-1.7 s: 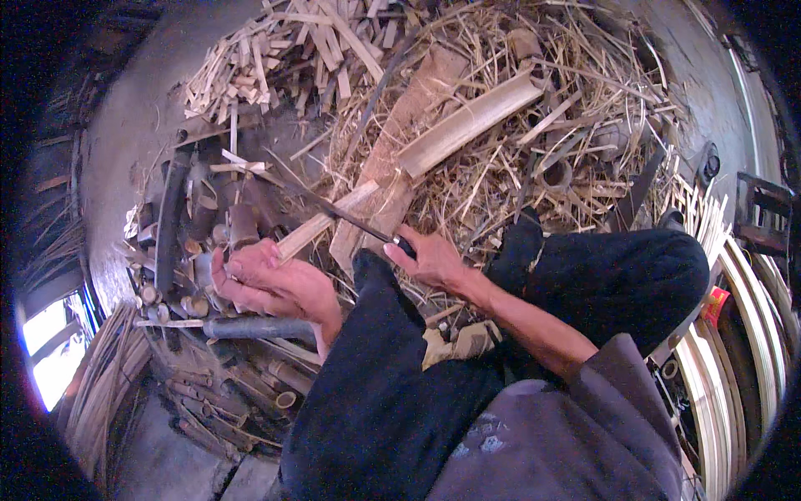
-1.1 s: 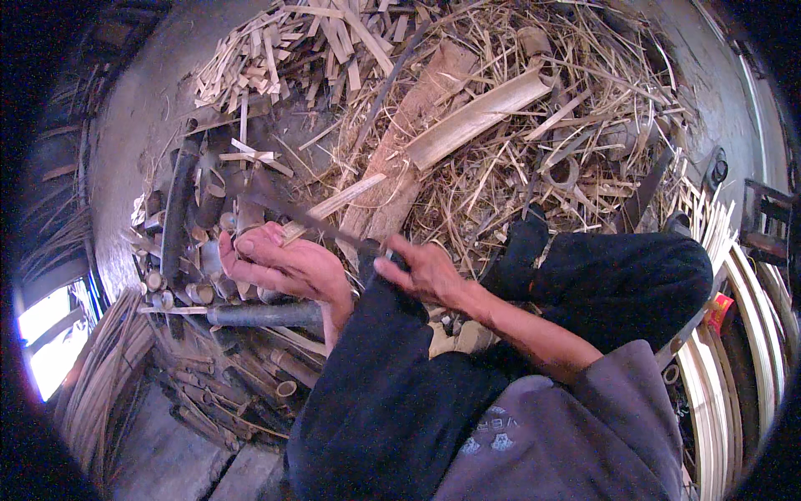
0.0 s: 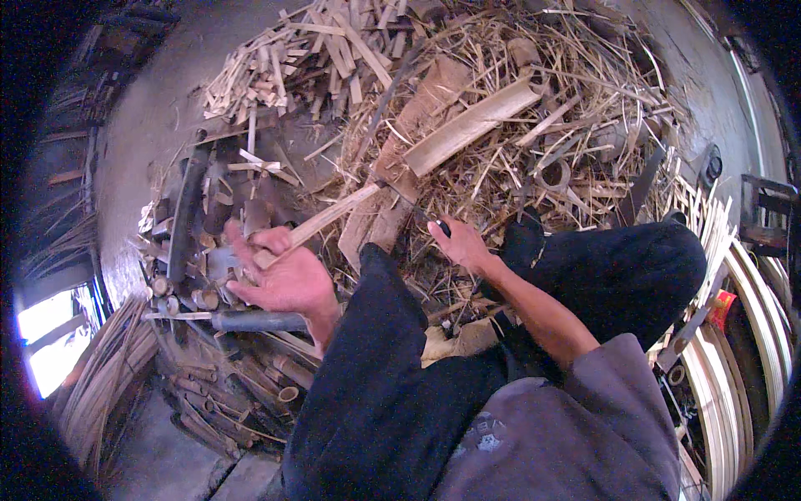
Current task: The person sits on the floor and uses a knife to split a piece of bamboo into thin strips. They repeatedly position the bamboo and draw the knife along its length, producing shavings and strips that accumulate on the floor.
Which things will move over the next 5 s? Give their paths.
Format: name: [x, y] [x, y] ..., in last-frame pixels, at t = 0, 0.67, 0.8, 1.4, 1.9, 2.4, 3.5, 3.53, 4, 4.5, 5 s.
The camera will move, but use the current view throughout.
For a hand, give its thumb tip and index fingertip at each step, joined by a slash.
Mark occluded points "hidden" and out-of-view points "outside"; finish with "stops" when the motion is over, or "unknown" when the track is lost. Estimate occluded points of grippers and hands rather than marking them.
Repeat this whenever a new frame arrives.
long knife with black handle: [411, 204] [433, 115] [432, 124] [368, 201] [365, 210] [369, 214] [368, 188] [363, 180] [358, 190] [351, 190] [361, 178]
flat bamboo strip: [318, 224] [312, 194] [321, 198] [377, 212] [382, 216] [383, 219] [389, 212] [388, 204] [376, 213] [374, 212] [380, 205]
left hand: [235, 274]/[239, 224] [321, 187]/[319, 173] [315, 185]/[310, 169] [360, 208]/[384, 206] [371, 211]/[397, 198] [369, 214]/[397, 206] [366, 199]/[393, 206] [364, 198]/[392, 207] [359, 215]/[394, 219] [359, 211]/[393, 216] [365, 206]/[393, 213]
right hand: [432, 224]/[445, 223] [455, 200]/[455, 161] [456, 224]/[455, 156] [412, 239]/[411, 278] [409, 243]/[416, 290] [408, 256]/[393, 265] [400, 254]/[397, 203] [398, 255]/[393, 203] [399, 261]/[391, 214] [395, 264]/[386, 222] [407, 260]/[397, 210]

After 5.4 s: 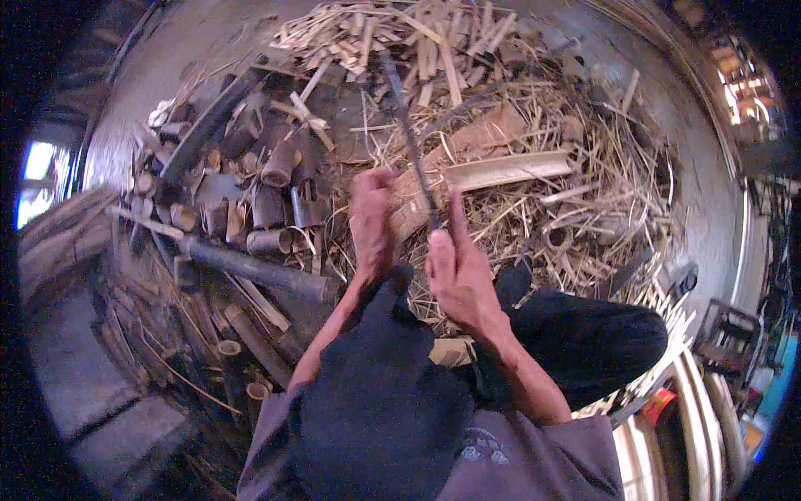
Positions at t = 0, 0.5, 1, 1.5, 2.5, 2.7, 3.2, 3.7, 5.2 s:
long knife with black handle: [416, 160] [406, 231] [440, 204] [458, 188] [454, 195] [449, 185] [439, 168] [440, 168] [489, 149]
flat bamboo strip: [393, 185] [363, 207] [391, 184] [433, 199] [443, 213] [442, 208] [439, 195] [437, 189] [570, 178]
left hand: [383, 195]/[391, 195] [295, 197]/[305, 212] [303, 162]/[352, 154] [431, 194]/[437, 204] [439, 199]/[451, 210] [440, 198]/[450, 208] [434, 193]/[448, 204] [435, 189]/[444, 191] [528, 154]/[515, 142]
right hand: [432, 239]/[458, 196] [420, 257]/[416, 264] [442, 255]/[447, 224] [482, 247]/[462, 219] [476, 250]/[450, 239] [466, 256]/[459, 219] [464, 240]/[459, 201] [468, 239]/[461, 200] [492, 198]/[494, 194]

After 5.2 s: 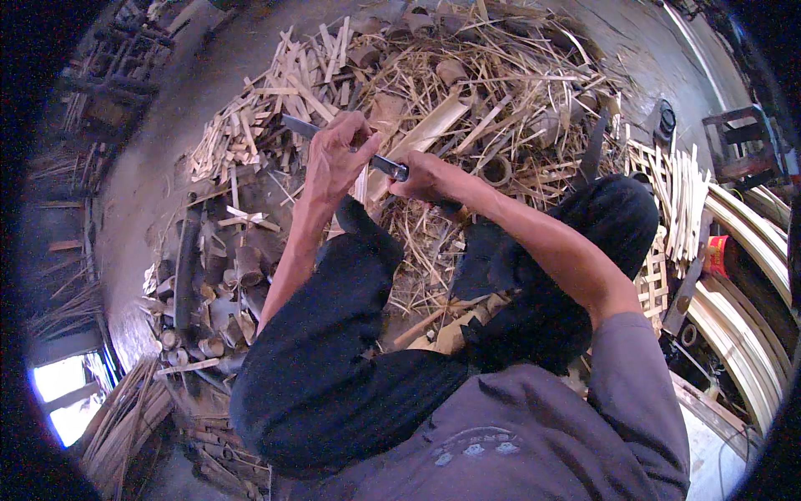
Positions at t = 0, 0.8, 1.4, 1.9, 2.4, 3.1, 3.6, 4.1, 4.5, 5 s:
long knife with black handle: [363, 153] [369, 179] [362, 197] [374, 223] [369, 229] [365, 222] [369, 259] [339, 256] [354, 236] [336, 236]
flat bamboo strip: [369, 142] [366, 168] [356, 185] [356, 199] [336, 201] [327, 241] stops
thin pale bamboo strip: hidden hidden hidden hidden [323, 145] [253, 265] [276, 259] [280, 262] stops
left hand: [375, 138]/[360, 137] [370, 153]/[358, 151] [355, 160]/[343, 164] [340, 193]/[335, 190] [338, 149]/[343, 154] [206, 279]/[208, 261] [255, 260]/[271, 253] [260, 263]/[281, 261] [263, 262]/[284, 261] [242, 277]/[263, 268]
right hand: [393, 188]/[395, 182] [397, 210]/[406, 210] [388, 222]/[397, 224] [393, 251]/[398, 249] [395, 238]/[399, 232] [402, 251]/[404, 231] [392, 281]/[398, 263] [370, 263]/[388, 261] [375, 258]/[395, 258] [363, 241]/[363, 220]

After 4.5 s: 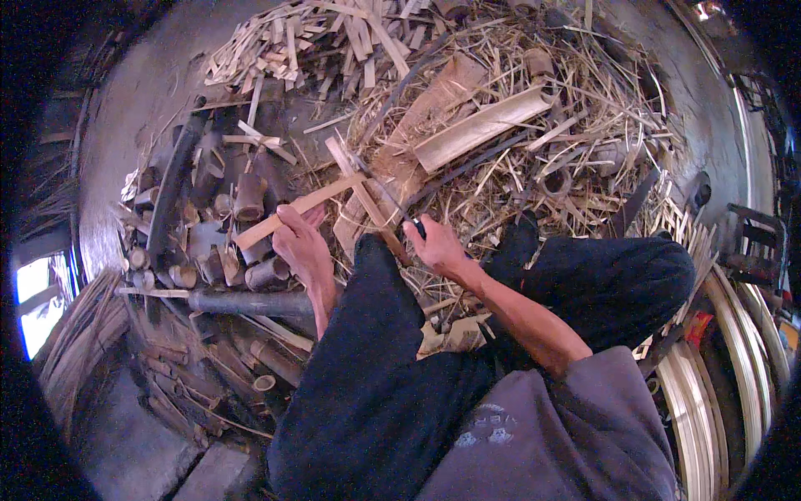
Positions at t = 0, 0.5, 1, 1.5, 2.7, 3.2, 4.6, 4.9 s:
long knife with black handle: [388, 195] [377, 195] [387, 203] [397, 207] [383, 205] [404, 183] [419, 190] [424, 189]
flat bamboo strip: [365, 198] [365, 198] [365, 198] [365, 198] [282, 215] [302, 177] [412, 203] [417, 203]
thin pale bamboo strip: [300, 208] [300, 212] [353, 214] hidden hidden hidden hidden hidden
left hand: [281, 205]/[304, 207] [250, 219]/[276, 210] [281, 208]/[314, 204] [323, 179]/[339, 179] [267, 213]/[256, 207] [309, 154]/[306, 140] [409, 187]/[425, 201] [410, 191]/[430, 195]
right hand: [408, 228]/[424, 233] [408, 210]/[415, 187] [437, 205]/[446, 220] [435, 220]/[440, 224] [422, 247]/[432, 230] [429, 235]/[431, 214] [464, 231]/[455, 278] [465, 236]/[452, 272]

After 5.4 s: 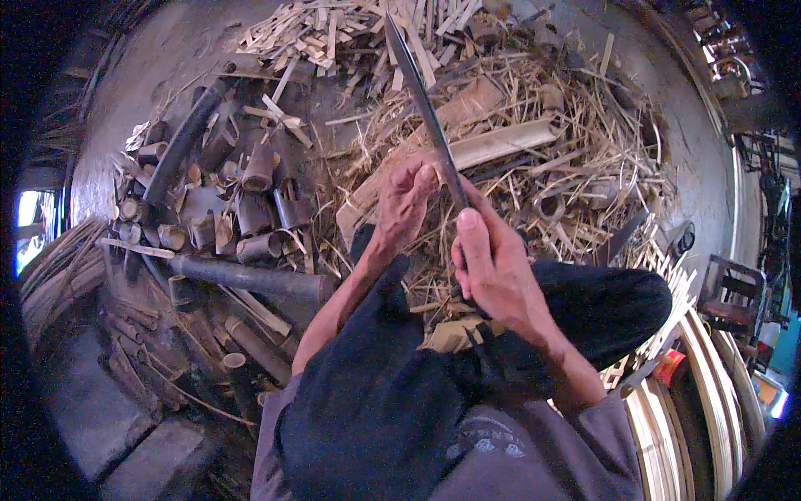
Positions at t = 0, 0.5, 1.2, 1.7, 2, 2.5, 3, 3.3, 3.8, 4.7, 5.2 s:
long knife with black handle: [438, 144] [427, 146] [417, 122] [407, 133] [425, 122] [461, 126] [461, 125] [462, 127] [467, 129] [455, 140] [443, 153]
flat bamboo strip: [437, 173] [431, 180] [423, 163] [415, 169] [436, 159] [484, 155] [488, 155] [489, 155] [495, 159] [491, 165] [475, 166]
left hand: [433, 165]/[450, 173] [426, 168]/[433, 185] [415, 154]/[430, 169] [409, 165]/[423, 171] [427, 161]/[410, 174] [487, 157]/[443, 177] [484, 152]/[448, 174] [486, 156]/[446, 176] [489, 157]/[448, 175] [480, 156]/[447, 176] [457, 162]/[445, 178]
right hand: [462, 219]/[453, 181] [453, 218]/[445, 181] [454, 209]/[442, 164] [444, 219]/[435, 182] [454, 195]/[444, 176] [471, 219]/[469, 192] [475, 209]/[473, 195] [476, 211]/[472, 189] [478, 213]/[475, 191] [462, 209]/[461, 200] [449, 207]/[448, 207]

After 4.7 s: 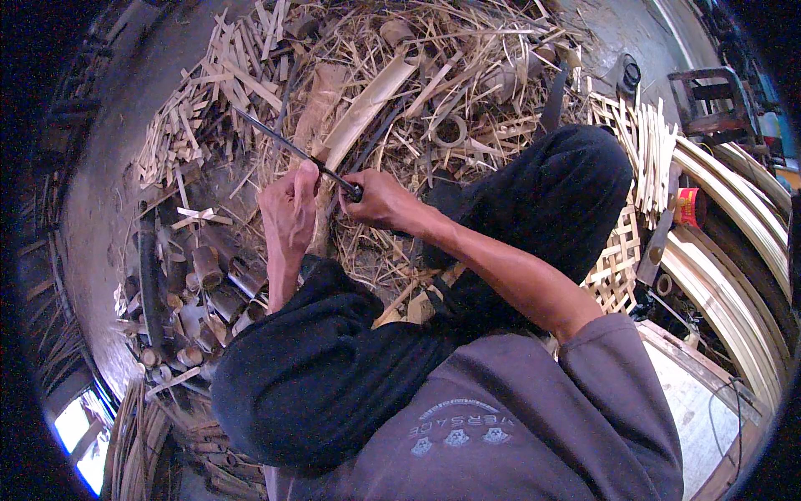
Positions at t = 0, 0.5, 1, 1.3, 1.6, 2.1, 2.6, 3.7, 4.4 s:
long knife with black handle: [300, 154] [313, 164] [283, 186] [288, 183] [288, 190] [303, 199] [295, 223] [321, 218] [313, 227]
flat bamboo strip: [313, 165] [301, 179] [273, 193] [269, 201] [265, 218] [274, 236] [241, 261] [296, 199] [266, 215]
left hand: [306, 162]/[303, 193] [289, 184]/[302, 196] [285, 189]/[286, 206] [278, 199]/[287, 207] [271, 216]/[278, 216] [271, 242]/[278, 233] [222, 275]/[225, 257] [263, 176]/[297, 181] [260, 218]/[295, 227]
right hand: [345, 204]/[344, 195] [346, 204]/[350, 203] [325, 219]/[325, 212] [328, 220]/[327, 211] [328, 227]/[330, 221] [334, 232]/[339, 229] [322, 243]/[328, 236] [345, 240]/[350, 243] [341, 249]/[364, 246]

